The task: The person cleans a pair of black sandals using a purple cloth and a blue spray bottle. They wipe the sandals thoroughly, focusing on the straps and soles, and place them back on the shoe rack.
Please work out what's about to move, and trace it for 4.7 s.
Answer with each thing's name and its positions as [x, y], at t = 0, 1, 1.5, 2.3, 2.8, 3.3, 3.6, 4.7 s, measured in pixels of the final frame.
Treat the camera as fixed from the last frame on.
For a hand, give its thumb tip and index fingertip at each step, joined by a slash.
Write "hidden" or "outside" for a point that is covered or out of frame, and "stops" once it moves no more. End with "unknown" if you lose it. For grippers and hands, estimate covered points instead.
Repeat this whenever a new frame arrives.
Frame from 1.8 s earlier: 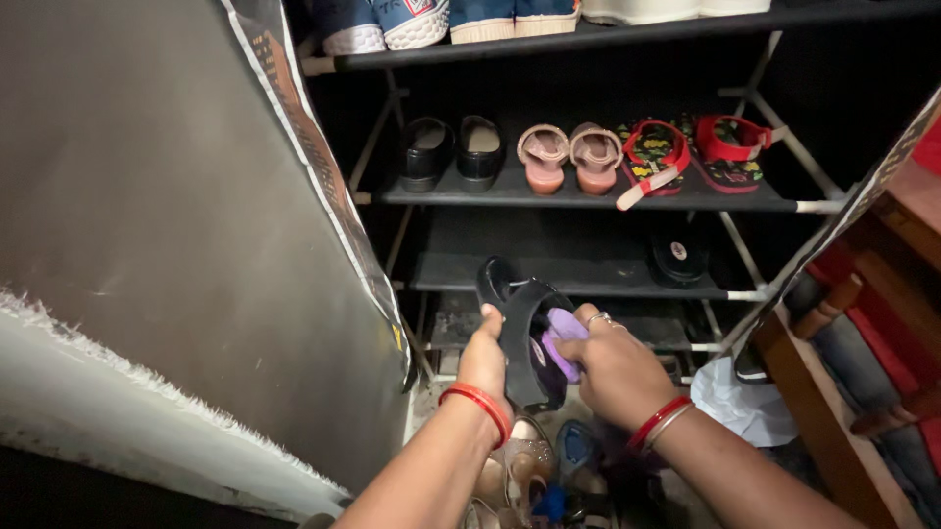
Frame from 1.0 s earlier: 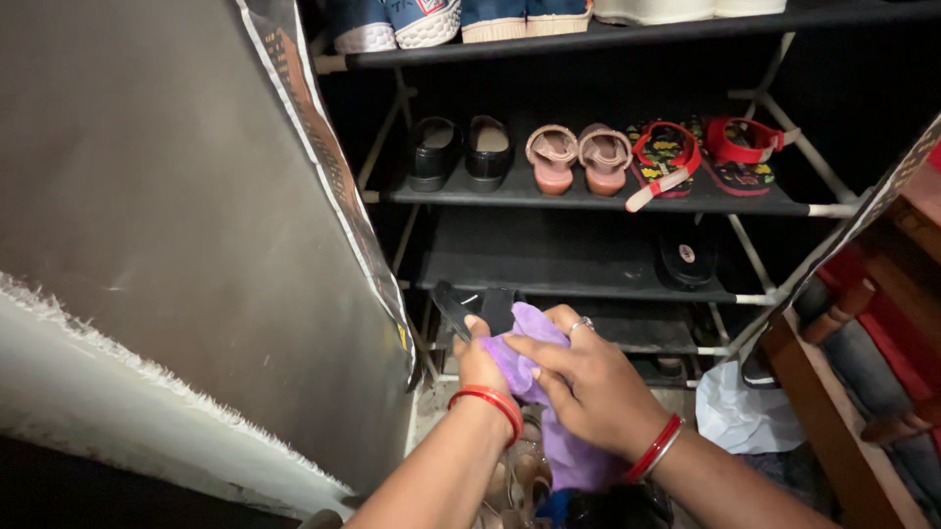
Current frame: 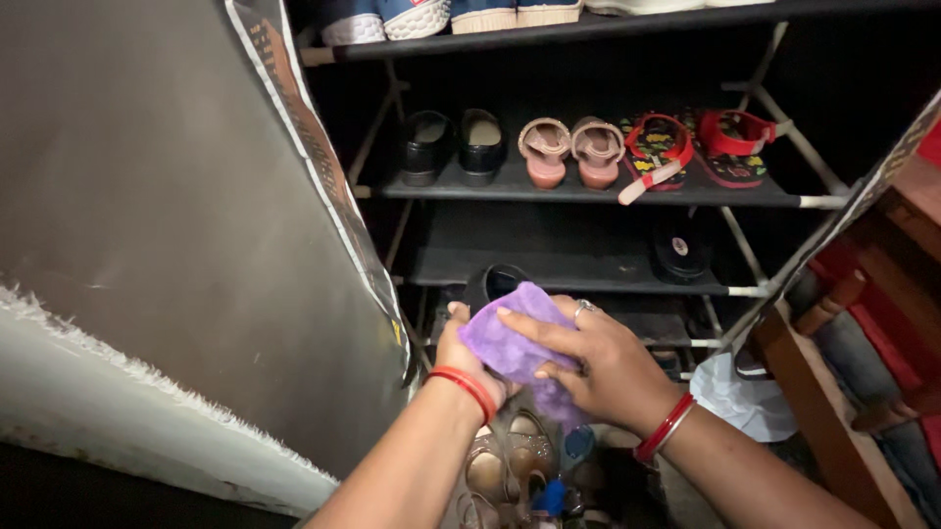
black sandal: [497, 291] [519, 321] [570, 353] [560, 359] [576, 348] [566, 353] [568, 355] [558, 362]
purple cloth: [522, 345] [599, 302] [610, 319] [608, 310] [643, 331] [618, 303] [626, 303] [579, 298]
left hand: [454, 299]/[523, 304] [543, 324]/[548, 328] [586, 400]/[574, 316] [560, 408]/[545, 318] [567, 408]/[574, 314] [564, 398]/[567, 311] [564, 405]/[573, 318] [559, 406]/[566, 349]
right hand: [543, 377]/[509, 317] [608, 308]/[590, 260] [622, 308]/[587, 268] [628, 312]/[588, 276] [655, 284]/[642, 248] [640, 299]/[607, 256] [644, 306]/[615, 266] [627, 325]/[575, 271]

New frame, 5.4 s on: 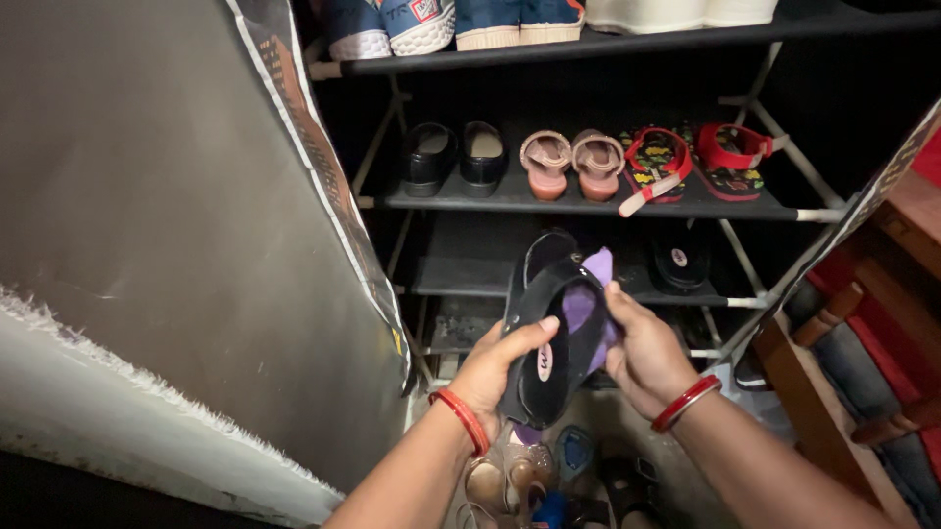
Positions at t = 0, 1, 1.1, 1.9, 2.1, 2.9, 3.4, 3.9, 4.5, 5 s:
black sandal: [548, 326] [545, 355] [534, 350] [492, 303] [532, 363] [511, 375] [518, 362] [539, 360] [546, 357] [515, 348]
purple cloth: [591, 306] [589, 355] [569, 361] [526, 398] [568, 351] [527, 334] [546, 340] [572, 345] [596, 367] [548, 326]
left hand: [549, 322]/[557, 320] [530, 319]/[520, 319] [518, 315]/[507, 315] [486, 310]/[503, 324] [524, 319]/[537, 334] [496, 318]/[516, 324] [505, 325]/[527, 327] [523, 323]/[549, 338] [530, 325]/[549, 343] [496, 311]/[524, 325]
right hand: [611, 286]/[579, 284] [588, 313]/[583, 298] [567, 326]/[559, 304] [525, 381]/[500, 350] [575, 342]/[551, 310] [529, 367]/[511, 340] [560, 354]/[534, 329] [576, 334]/[556, 310] [589, 324]/[579, 303] [573, 344]/[532, 309]

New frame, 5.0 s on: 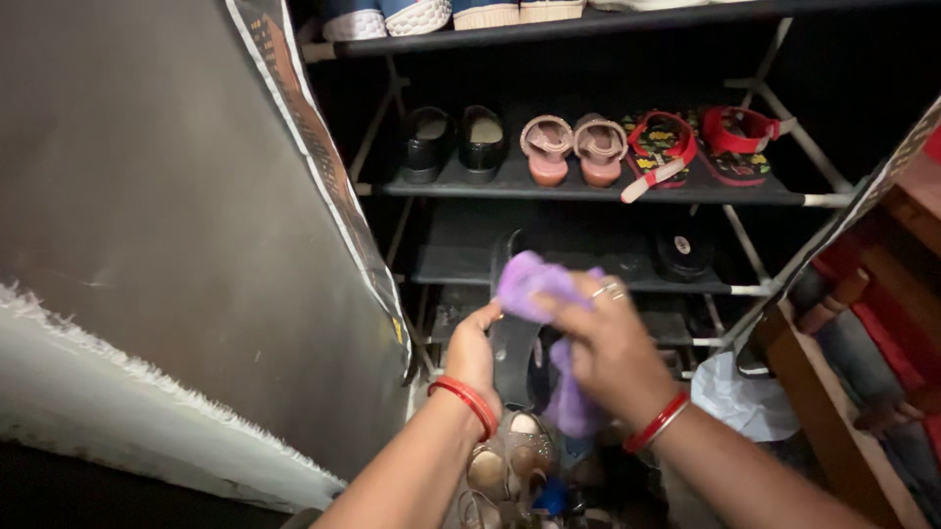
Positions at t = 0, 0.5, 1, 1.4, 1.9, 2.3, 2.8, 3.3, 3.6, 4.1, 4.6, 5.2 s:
black sandal: [518, 338] [558, 341] [556, 368] [510, 325] [490, 314] [526, 327] [500, 320] [565, 350] [494, 324] [527, 331] [528, 328] [585, 364]
purple cloth: [551, 316] [617, 335] [598, 350] [569, 373] [562, 379] [580, 383] [563, 390] [619, 338] [564, 404] [576, 403] [562, 396] [656, 315]
left hand: [498, 300]/[527, 314] [532, 290]/[563, 334] [566, 330]/[534, 306] [468, 287]/[490, 291] [436, 296]/[475, 303] [531, 313]/[529, 313] [495, 307]/[512, 311] [562, 338]/[567, 332] [488, 314]/[499, 311] [513, 319]/[531, 320] [521, 328]/[533, 320] [576, 364]/[541, 299]
right hand: [577, 334]/[535, 299] [613, 309]/[613, 276] [577, 321]/[586, 293] [555, 331]/[556, 326] [540, 344]/[540, 330] [576, 305]/[565, 315] [561, 321]/[547, 334] [622, 274]/[614, 287] [554, 323]/[547, 335] [580, 299]/[566, 321] [596, 290]/[588, 320] [686, 244]/[668, 259]

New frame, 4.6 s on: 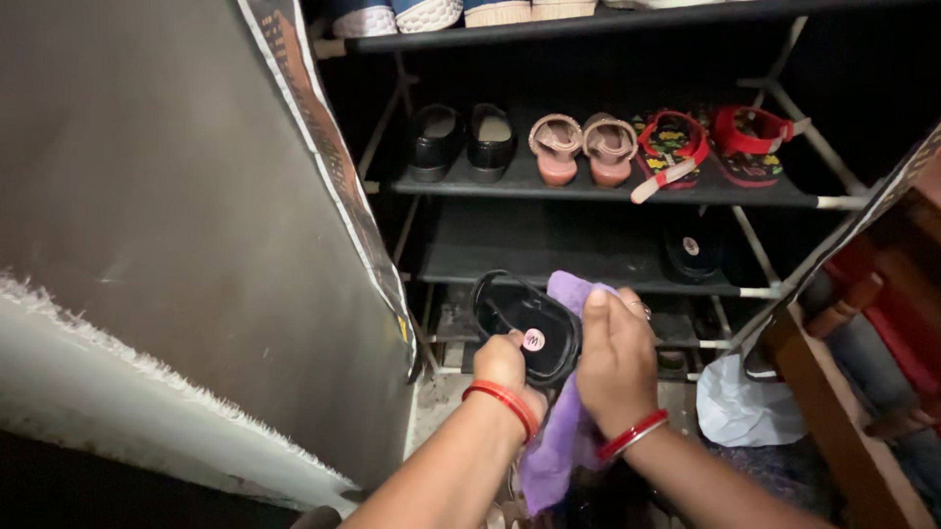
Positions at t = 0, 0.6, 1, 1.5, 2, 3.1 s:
black sandal: [528, 328] [585, 364] [576, 362] [570, 357] [562, 371] [532, 323]
purple cloth: [562, 397] [656, 316] [627, 295] [597, 283] [562, 309] [603, 339]
left hand: [521, 327]/[532, 320] [575, 364]/[541, 299] [563, 372]/[556, 298] [544, 357]/[549, 303] [524, 373]/[544, 330] [520, 322]/[522, 306]
right hand: [598, 291]/[589, 320] [687, 245]/[669, 260] [608, 286]/[608, 255] [598, 300]/[595, 275] [576, 326]/[566, 298] [603, 288]/[601, 283]

